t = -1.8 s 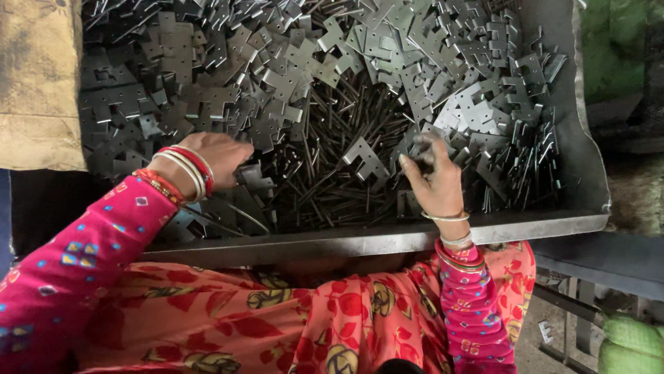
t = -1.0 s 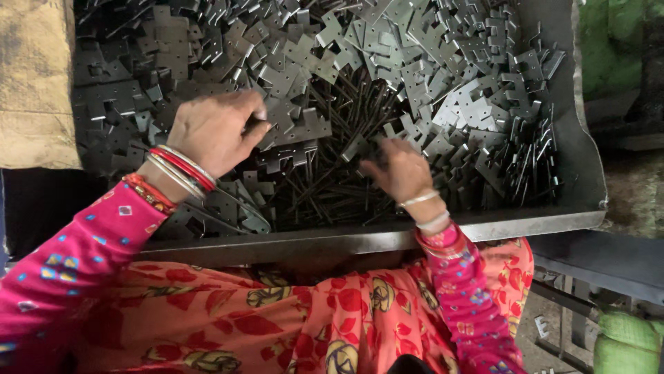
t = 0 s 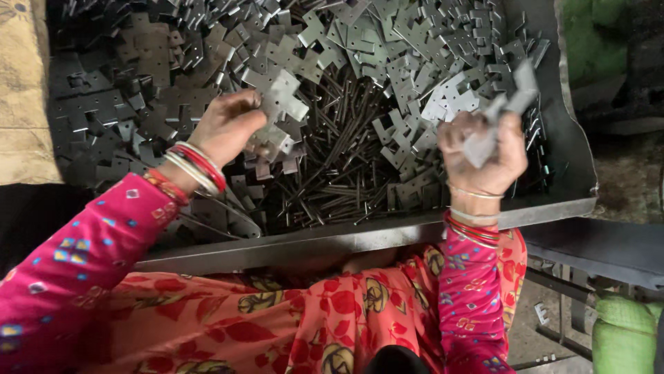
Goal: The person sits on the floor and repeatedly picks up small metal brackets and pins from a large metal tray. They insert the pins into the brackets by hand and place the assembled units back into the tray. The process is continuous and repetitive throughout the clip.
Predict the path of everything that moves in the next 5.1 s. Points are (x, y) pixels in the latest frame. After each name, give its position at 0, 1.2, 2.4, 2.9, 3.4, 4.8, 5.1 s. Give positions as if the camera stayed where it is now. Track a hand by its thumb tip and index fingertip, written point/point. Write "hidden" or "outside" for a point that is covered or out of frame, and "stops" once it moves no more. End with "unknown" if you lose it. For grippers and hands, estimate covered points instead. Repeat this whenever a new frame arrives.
notched metal hinge plate: (498, 114) (354, 149) hidden hidden hidden hidden hidden
notched metal hinge plate: hidden hidden (263, 135) (284, 131) (271, 133) (260, 94) hidden
notched metal hinge plate: hidden hidden (397, 118) (324, 150) (291, 206) (269, 87) hidden
left hand: (270, 115)/(269, 118) (292, 136)/(283, 108) (222, 109)/(212, 90) (263, 132)/(265, 121) (269, 127)/(262, 112) (245, 125)/(249, 82) (10, 81)/outside
right hand: (501, 117)/(481, 104) (347, 142)/(331, 133) (386, 125)/(385, 110) (320, 162)/(331, 149) (302, 216)/(303, 200) (377, 167)/(384, 146) (375, 162)/(386, 150)

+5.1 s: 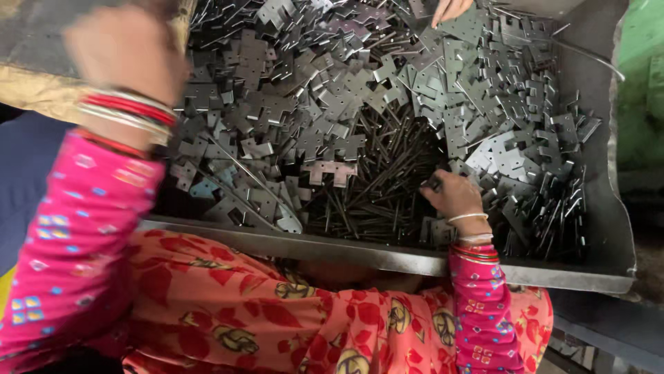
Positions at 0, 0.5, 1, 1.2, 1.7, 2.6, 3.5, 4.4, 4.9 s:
notched metal hinge plate: (330, 172) (330, 172) (342, 154) (332, 141) (338, 121) (269, 14) hidden hidden hidden
notched metal hinge plate: (432, 184) (433, 179) (463, 172) (359, 195) (384, 182) (276, 11) hidden hidden hidden
notched metal hinge plate: hidden hidden hidden hidden hidden hidden hidden (368, 161) (378, 174)
notched metal hinge plate: hidden hidden hidden hidden hidden hidden hidden (463, 164) (477, 161)
left hand: (157, 59)/(146, 43) (224, 65)/(211, 60) (341, 167)/(346, 156) (339, 133)/(338, 127) (320, 117)/(325, 97) (243, 70)/(231, 60) (353, 162)/(360, 130) (373, 148)/(370, 150) (369, 186)/(370, 172)
right hand: (423, 191)/(436, 183) (420, 181)/(426, 174) (451, 159)/(440, 162) (349, 204)/(361, 193) (376, 188)/(381, 181) (326, 218)/(317, 203) (341, 223)/(350, 205) (450, 180)/(470, 159) (510, 149)/(507, 152)

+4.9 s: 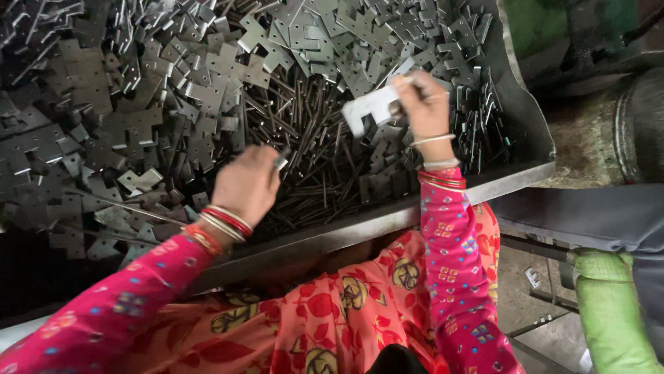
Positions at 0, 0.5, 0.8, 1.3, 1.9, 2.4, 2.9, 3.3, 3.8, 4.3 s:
notched metal hinge plate: (280, 161) (273, 159) (291, 157) (197, 103) (138, 64) hidden hidden hidden hidden hidden
notched metal hinge plate: (371, 109) (382, 125) (298, 155) (217, 104) (150, 58) hidden hidden hidden hidden hidden
notched metal hinge plate: hidden hidden hidden hidden (357, 74) (361, 87) (414, 104) (314, 115) (249, 202) (306, 148)
left hand: (276, 177)/(270, 163) (279, 170)/(275, 157) (297, 175)/(285, 145) (192, 114)/(197, 99) (118, 115)/(110, 82) outside (212, 133)/(205, 119) (230, 145)/(217, 135) (227, 153)/(209, 133) (219, 161)/(221, 135)
right hand: (396, 86)/(396, 89) (392, 96)/(373, 102) (306, 131)/(287, 153) (337, 113)/(350, 97) (366, 78)/(377, 75) (364, 82)/(370, 77) (450, 72)/(421, 75) (302, 127)/(302, 128) (264, 217)/(264, 200) (305, 138)/(284, 137)

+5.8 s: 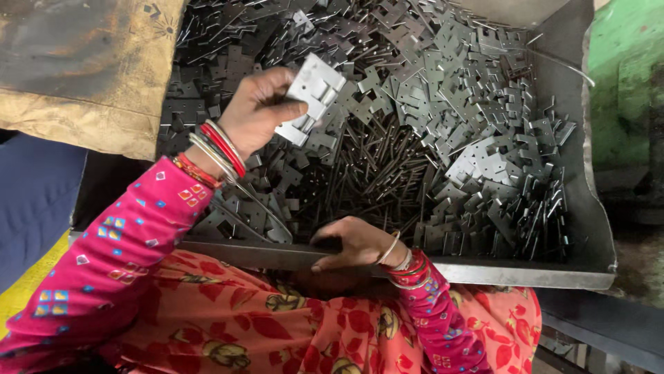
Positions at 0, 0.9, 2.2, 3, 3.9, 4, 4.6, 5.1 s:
U-shaped metal rod: (251, 210) (251, 210) (241, 175) (261, 190) (407, 170) (404, 168) outside (560, 171)
notched metal hinge plate: (320, 104) hidden (53, 55) (53, 55) hidden hidden hidden hidden
notched metal hinge plate: (306, 98) hidden (22, 49) (22, 49) hidden hidden hidden hidden
left hand: (305, 110)/(312, 93) (67, 49)/(29, 23) (309, 190)/(320, 179) (345, 206)/(341, 199) (334, 195)/(343, 188) (335, 192)/(341, 190) (358, 262)/(355, 226) (341, 256)/(343, 227)
right hand: (318, 270)/(314, 243) (315, 268)/(312, 242) (321, 205)/(326, 192) (340, 210)/(350, 201) (388, 190)/(394, 152) (399, 201)/(405, 149) (540, 144)/(558, 141) (458, 132)/(473, 139)

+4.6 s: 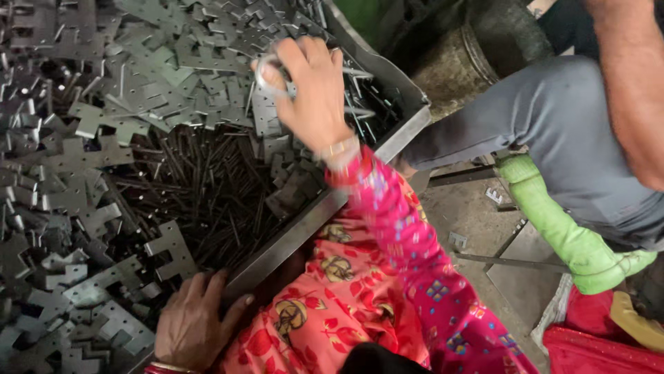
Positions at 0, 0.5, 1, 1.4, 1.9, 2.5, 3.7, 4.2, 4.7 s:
U-shaped metal rod: (311, 83) (290, 103) (341, 86) (277, 112) (326, 69) (200, 159) (205, 175) (222, 226) outside
left hand: (246, 299)/(221, 269) (237, 301)/(217, 276) (237, 300)/(214, 278) (237, 300)/(217, 274) (238, 304)/(214, 286) (240, 294)/(221, 271) (246, 296)/(224, 278) (256, 292)/(225, 277) (254, 268)/(240, 250)
right hand: (274, 82)/(283, 68) (229, 110)/(248, 105) (279, 72)/(299, 67) (210, 113)/(234, 99) (289, 65)/(307, 67) (119, 190)/(141, 163) (181, 182)/(200, 162) (250, 209)/(254, 179) (140, 313)/(117, 315)

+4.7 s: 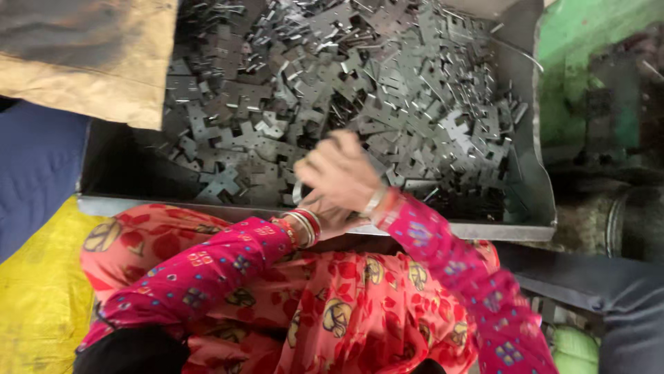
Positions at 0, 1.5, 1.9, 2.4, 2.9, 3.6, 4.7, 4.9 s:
U-shaped metal rod: (327, 182) (219, 141) stops
notched metal hinge plate: hidden (274, 123) (313, 115) (310, 115) (335, 151) hidden hidden hidden
notched metal hinge plate: hidden (403, 120) (385, 121) (384, 126) (345, 149) hidden hidden hidden
notched metal hinge plate: hidden hidden hidden hidden hidden hidden (315, 144) (325, 130)
notched metal hinge plate: hidden hidden hidden hidden hidden hidden (372, 172) (396, 177)
left hand: (364, 222)/(357, 203) (291, 148)/(291, 137) (313, 122)/(302, 110) (310, 112)/(300, 107) (335, 161)/(325, 135) (156, 46)/(139, 26) (323, 133)/(317, 119) (317, 124)/(320, 105)
right hand: (313, 179)/(307, 168) (439, 129)/(427, 119) (391, 113)/(380, 110) (372, 127)/(376, 126) (355, 137)/(346, 132) (339, 184)/(352, 173) (373, 173)/(377, 178) (423, 166)/(404, 165)

